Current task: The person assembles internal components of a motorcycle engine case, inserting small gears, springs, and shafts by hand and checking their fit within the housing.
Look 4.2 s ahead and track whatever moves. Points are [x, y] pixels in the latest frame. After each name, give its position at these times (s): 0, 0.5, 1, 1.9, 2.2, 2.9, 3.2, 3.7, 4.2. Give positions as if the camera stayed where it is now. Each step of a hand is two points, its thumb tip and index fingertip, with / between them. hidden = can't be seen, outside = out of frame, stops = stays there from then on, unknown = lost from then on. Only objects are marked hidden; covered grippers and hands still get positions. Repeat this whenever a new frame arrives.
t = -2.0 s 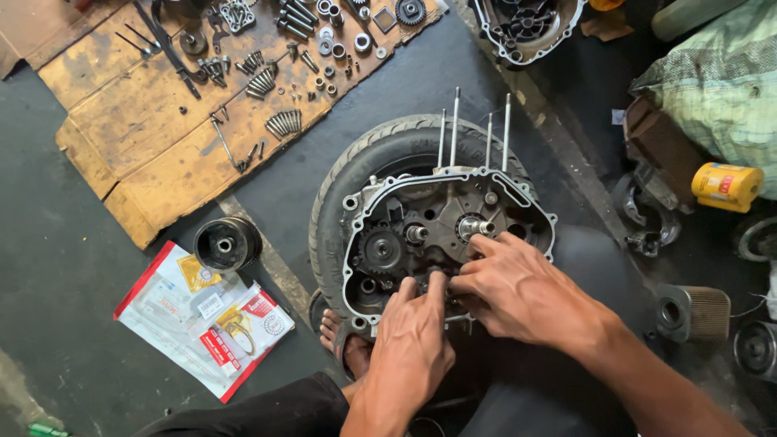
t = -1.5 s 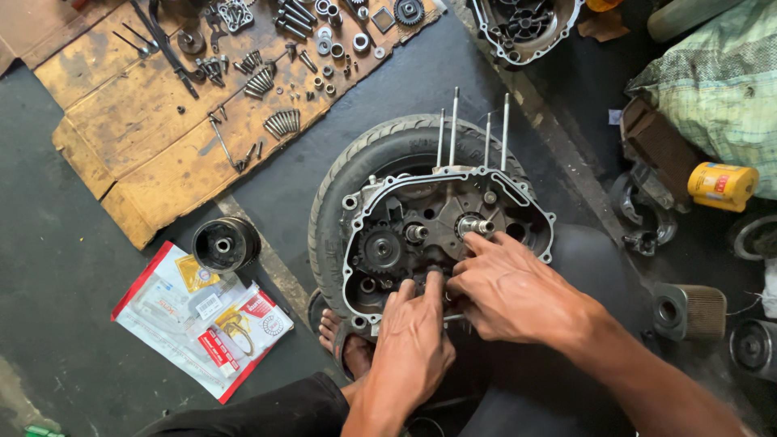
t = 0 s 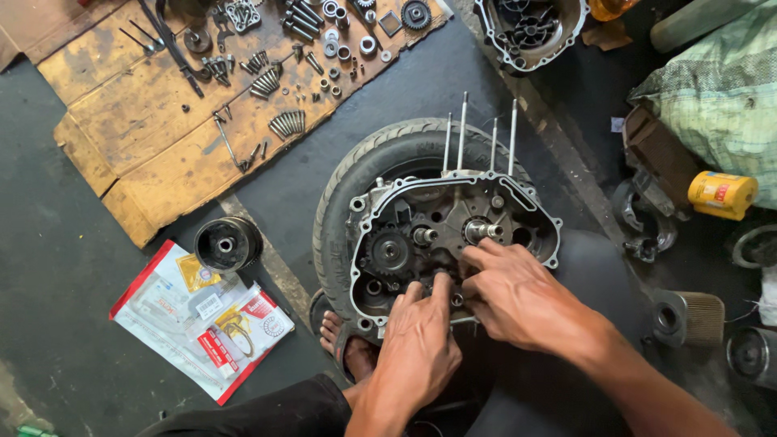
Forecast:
left hand: [444, 338]/[439, 271] [444, 336]/[437, 273] [436, 311]/[423, 259] [448, 301]/[462, 262] [442, 308]/[463, 277] [445, 318]/[465, 290] [437, 321]/[458, 298] [437, 323]/[458, 299] [440, 300]/[454, 280]
right hand: [477, 309]/[467, 297] [475, 309]/[458, 291] [459, 307]/[463, 292] [501, 284]/[496, 266] [594, 322]/[610, 287] [577, 373]/[612, 323] [574, 375]/[606, 325] stops

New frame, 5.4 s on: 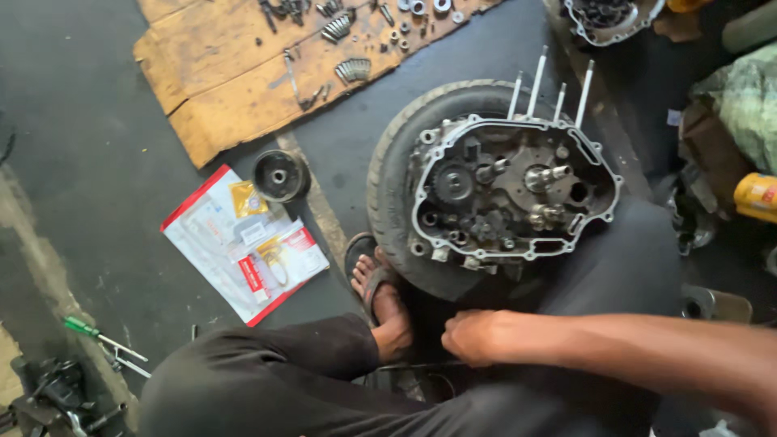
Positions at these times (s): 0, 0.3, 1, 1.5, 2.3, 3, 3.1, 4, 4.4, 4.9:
small dark metal spanner: hidden hidden [442, 354] [490, 245] [506, 237] hidden hidden hidden hidden hidden
left hand: [362, 289]/[345, 277] [379, 264]/[369, 256] [385, 284]/[378, 271] [479, 242]/[481, 224] [485, 246]/[487, 229] [476, 259]/[475, 249] [477, 255]/[476, 250] [465, 245]/[464, 224] [450, 235]/[438, 219] [455, 237]/[446, 224]
right hand: [466, 354]/[466, 347] [432, 308]/[435, 294] [444, 352]/[437, 349] [503, 254]/[501, 228] [513, 234]/[507, 221] [511, 237]/[502, 232] [511, 245]/[499, 235] [499, 247]/[493, 237] [497, 250]/[497, 237] [501, 249]/[503, 250]

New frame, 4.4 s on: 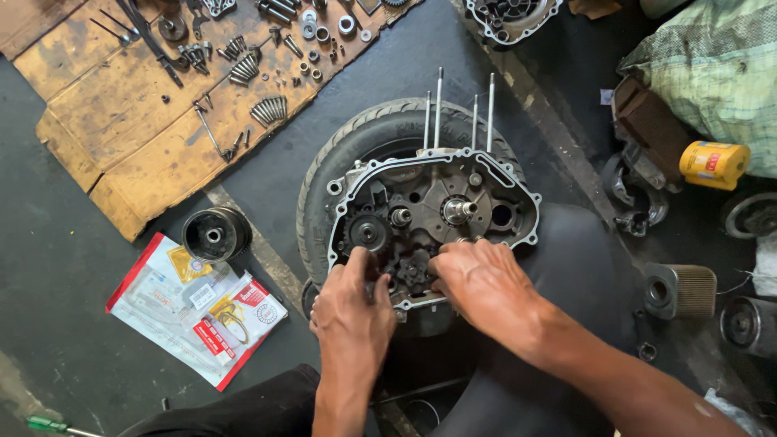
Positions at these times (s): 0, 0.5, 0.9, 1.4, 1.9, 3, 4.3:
left hand: [385, 281]/[370, 265] [390, 282]/[379, 269] [413, 321]/[407, 271] [404, 308]/[405, 289] [409, 307]/[406, 274] [398, 302]/[393, 272] [402, 305]/[399, 285]
right hand: [441, 283]/[439, 269] [443, 282]/[447, 282] [447, 279]/[438, 271] [444, 284]/[437, 266] [447, 283]/[441, 269] [442, 282]/[439, 268] [441, 286]/[440, 274]

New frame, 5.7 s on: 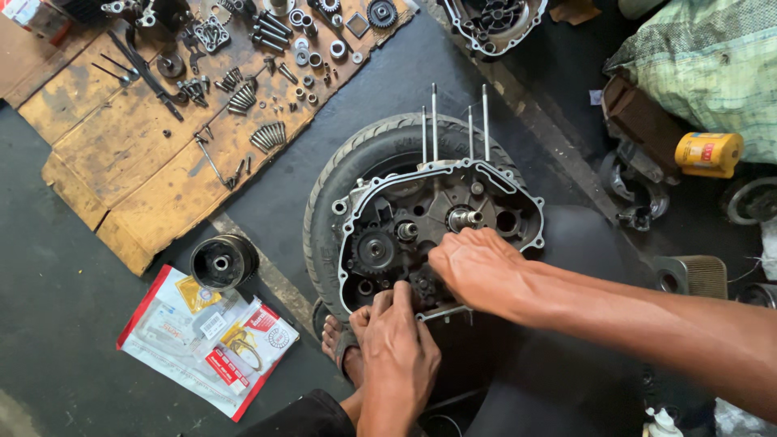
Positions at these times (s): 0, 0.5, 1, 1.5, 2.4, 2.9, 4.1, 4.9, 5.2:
right hand: [448, 274]/[451, 269] [468, 266]/[450, 263] [451, 281]/[456, 281] [456, 281]/[455, 275] [454, 281]/[451, 271] [457, 279]/[453, 273] [448, 275]/[452, 275] [436, 274]/[450, 276] [439, 279]/[446, 277]

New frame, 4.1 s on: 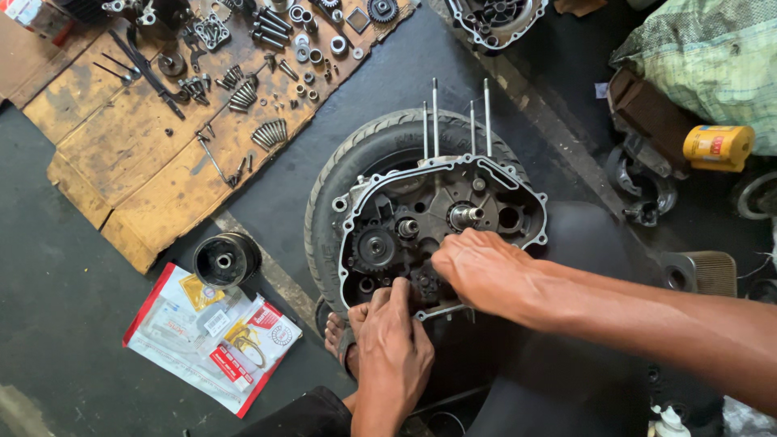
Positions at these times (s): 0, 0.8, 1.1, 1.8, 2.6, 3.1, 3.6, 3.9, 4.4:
small dark metal spanner: hidden hidden hidden hidden hidden [527, 242] [593, 280] [582, 279] [567, 284]
left hand: [412, 319]/[409, 294] [416, 321]/[412, 302] [417, 322]/[410, 302] [418, 323]/[413, 302] [416, 321]/[411, 303] [401, 298]/[395, 284] [435, 332]/[433, 296] [431, 324]/[431, 293] [423, 325]/[428, 272]
right hand: [451, 272]/[455, 272] [438, 272]/[452, 273] [442, 276]/[448, 274] [441, 273]/[449, 274] [450, 279]/[454, 273] [553, 266]/[539, 246] [597, 289]/[604, 279] [584, 283]/[593, 279] [573, 289]/[586, 274]

